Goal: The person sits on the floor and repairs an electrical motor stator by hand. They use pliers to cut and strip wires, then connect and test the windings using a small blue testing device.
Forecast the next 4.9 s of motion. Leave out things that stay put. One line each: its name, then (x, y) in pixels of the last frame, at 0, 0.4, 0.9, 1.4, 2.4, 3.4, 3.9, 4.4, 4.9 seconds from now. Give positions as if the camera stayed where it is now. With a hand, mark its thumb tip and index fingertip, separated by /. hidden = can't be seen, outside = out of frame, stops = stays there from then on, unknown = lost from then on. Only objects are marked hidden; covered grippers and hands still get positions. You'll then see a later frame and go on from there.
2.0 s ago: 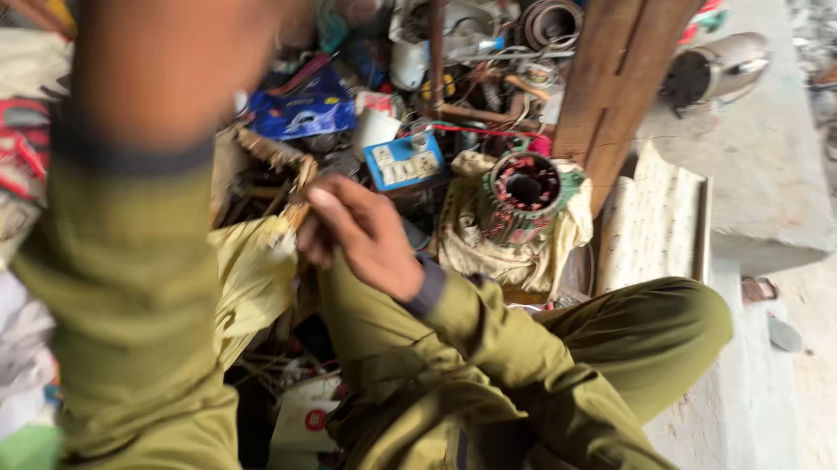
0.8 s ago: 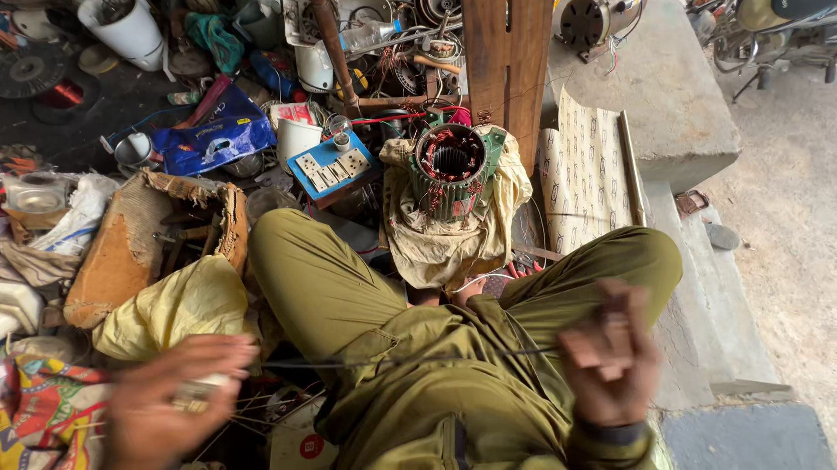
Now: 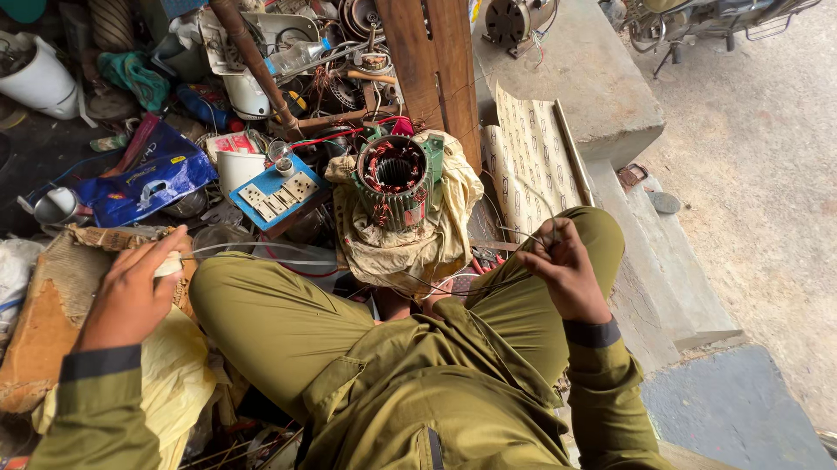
black test leads with white plug: (379, 272) (380, 281) (416, 307) (417, 313) (387, 259) (387, 215) stops
left hand: (180, 275)/(184, 237) (213, 274)/(215, 258) (243, 168)/(254, 163) (254, 185)/(263, 183) (388, 301)/(393, 272) (307, 187)/(312, 188) (315, 189)/(320, 190) (314, 204)/(318, 206) (308, 204)/(312, 207)
right hand: (527, 254)/(540, 233) (566, 242)/(554, 227) (467, 307)/(455, 304) (469, 308)/(459, 307) (418, 310)/(413, 300) (429, 157)/(427, 148) (421, 149)/(419, 138) stops

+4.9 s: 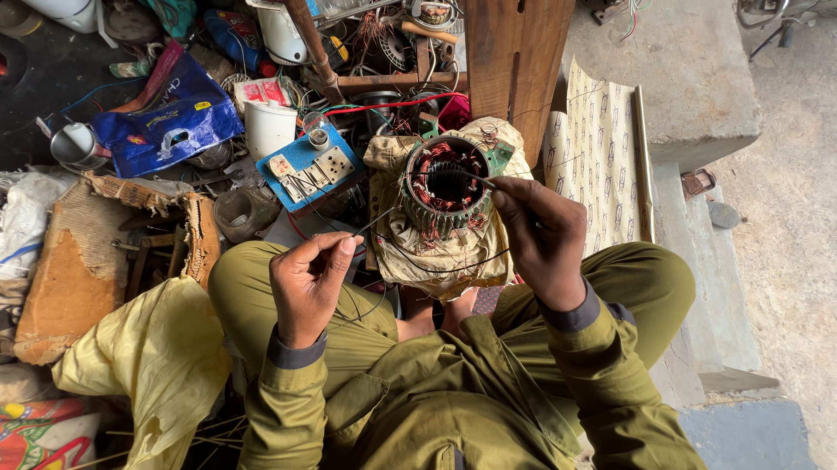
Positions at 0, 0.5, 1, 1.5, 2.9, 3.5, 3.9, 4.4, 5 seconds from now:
black test leads with white plug: (442, 272) (442, 273) (449, 274) (433, 273) (434, 268) (424, 287) (431, 284) (444, 281) (441, 280)
left hand: (350, 240)/(353, 239) (329, 238)/(331, 235) (378, 227)/(374, 223) (358, 230)/(353, 228) (287, 215)/(286, 228) (341, 281)/(343, 292) (329, 273)/(329, 289) (373, 252)/(364, 271) (362, 242)/(353, 264)
right hand: (496, 196)/(495, 181) (495, 206)/(492, 191) (495, 200)/(494, 185) (488, 199)/(486, 186) (525, 261)/(513, 246) (481, 273)/(478, 253) (524, 260)/(521, 245) (500, 229)/(497, 215) (491, 221)/(487, 207)

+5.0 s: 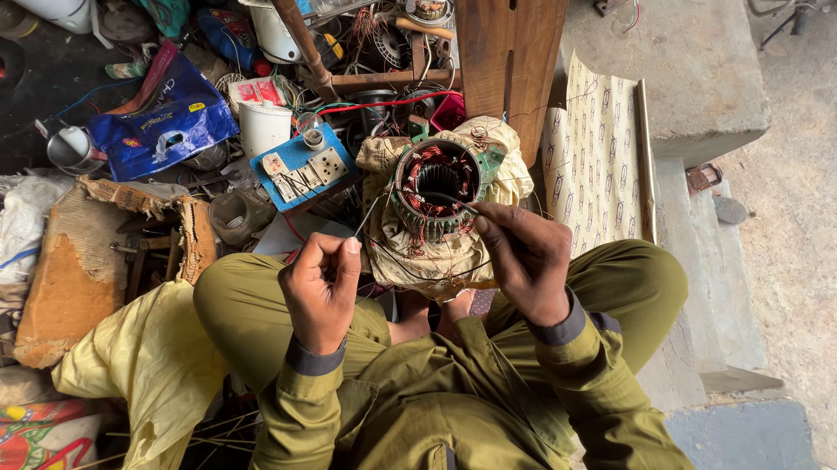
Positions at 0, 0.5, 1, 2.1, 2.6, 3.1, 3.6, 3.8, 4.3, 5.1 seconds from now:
left hand: (353, 240)/(344, 262) (365, 224)/(357, 245) (369, 222)/(360, 242) (363, 223)/(361, 234) (361, 216)/(359, 228) (361, 235)/(357, 248) (351, 252)/(344, 262) (346, 238)/(341, 250) (370, 236)/(363, 247) (377, 247)/(371, 255)
right hand: (482, 219)/(478, 205) (496, 205)/(495, 191) (511, 220)/(509, 206) (495, 183)/(494, 168) (498, 178)/(497, 162) (497, 178)/(498, 164) (493, 180)/(492, 164) (493, 180)/(492, 164) (497, 177)/(498, 162) (500, 178)/(501, 164)

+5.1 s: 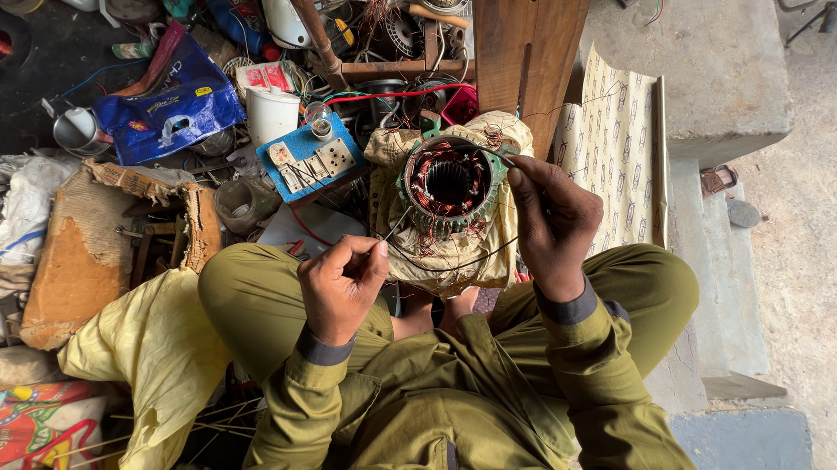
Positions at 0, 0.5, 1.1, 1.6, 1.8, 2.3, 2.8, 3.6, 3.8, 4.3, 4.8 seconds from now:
black test leads with white plug: (445, 269) (445, 270) (439, 274) (431, 275) stops
left hand: (384, 243)/(377, 250) (379, 253)/(372, 262) (373, 254)/(366, 263) (365, 257)/(358, 266) (363, 258)/(357, 265) (365, 257)/(358, 266) (363, 258)/(357, 264) (360, 257)/(354, 266) (357, 261)/(353, 270) (354, 265)/(348, 274) (353, 268)/(347, 276)
right hand: (513, 175)/(514, 160) (511, 176)/(513, 161) (480, 211)/(478, 200) (483, 203)/(481, 189) (488, 206)/(487, 192) (493, 210)/(491, 200) (496, 217)/(495, 208) (487, 213)/(485, 202) stops

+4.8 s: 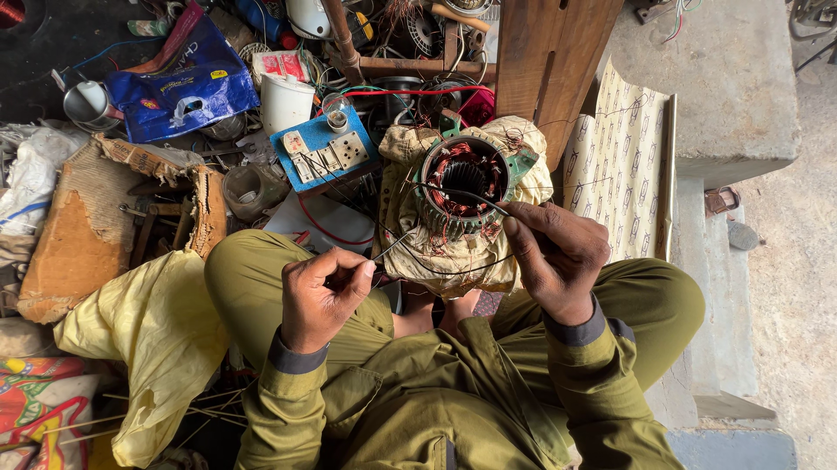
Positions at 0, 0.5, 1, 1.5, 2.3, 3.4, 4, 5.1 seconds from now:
black test leads with white plug: (446, 273) (448, 274) (447, 273) (448, 274) (448, 270) (456, 260) (463, 268) (528, 284)
left hand: (370, 263)/(363, 271) (375, 257)/(368, 264) (374, 260)/(367, 266) (374, 259)/(367, 267) (375, 260)/(368, 267) (378, 259)/(369, 268) (265, 252)/(275, 259) (509, 311)/(509, 316)
right hand: (512, 217)/(512, 203) (511, 217)/(512, 203) (522, 221)/(520, 208) (508, 211)/(507, 197) (517, 219)/(515, 207) (551, 210)/(548, 206) (628, 257)/(624, 246) (639, 260)/(633, 257)

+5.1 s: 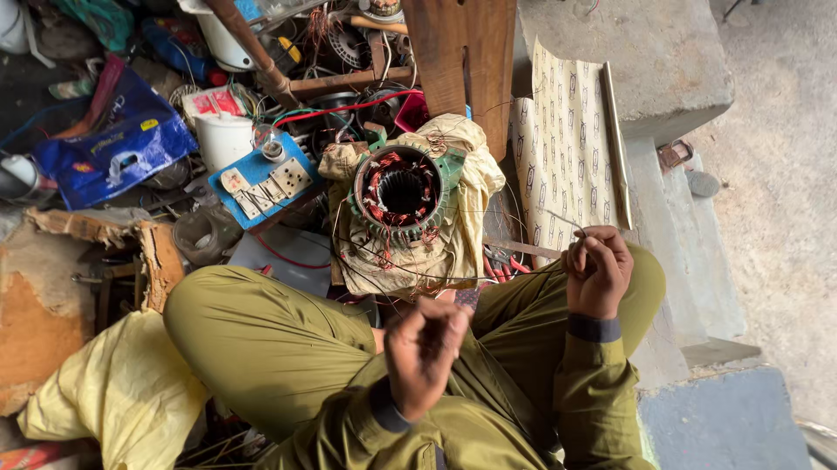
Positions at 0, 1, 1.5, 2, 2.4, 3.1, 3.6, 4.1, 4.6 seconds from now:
black test leads with white plug: (484, 278) (507, 273) (509, 273) (507, 272) (498, 271) (489, 271) (481, 267) (476, 264) (470, 264)
left hand: (461, 311)/(463, 315) (464, 222)/(472, 232) (454, 219)/(463, 230) (449, 221)/(461, 230) (444, 220)/(458, 225) (415, 221)/(430, 224) stops
right hand: (590, 235)/(584, 233) (562, 245)/(565, 249) (560, 244)/(562, 248) (561, 243)/(561, 245) (541, 247)/(542, 249) (538, 260)/(542, 262) (533, 271)/(539, 275) (514, 262)/(519, 269) (494, 263)/(501, 266)

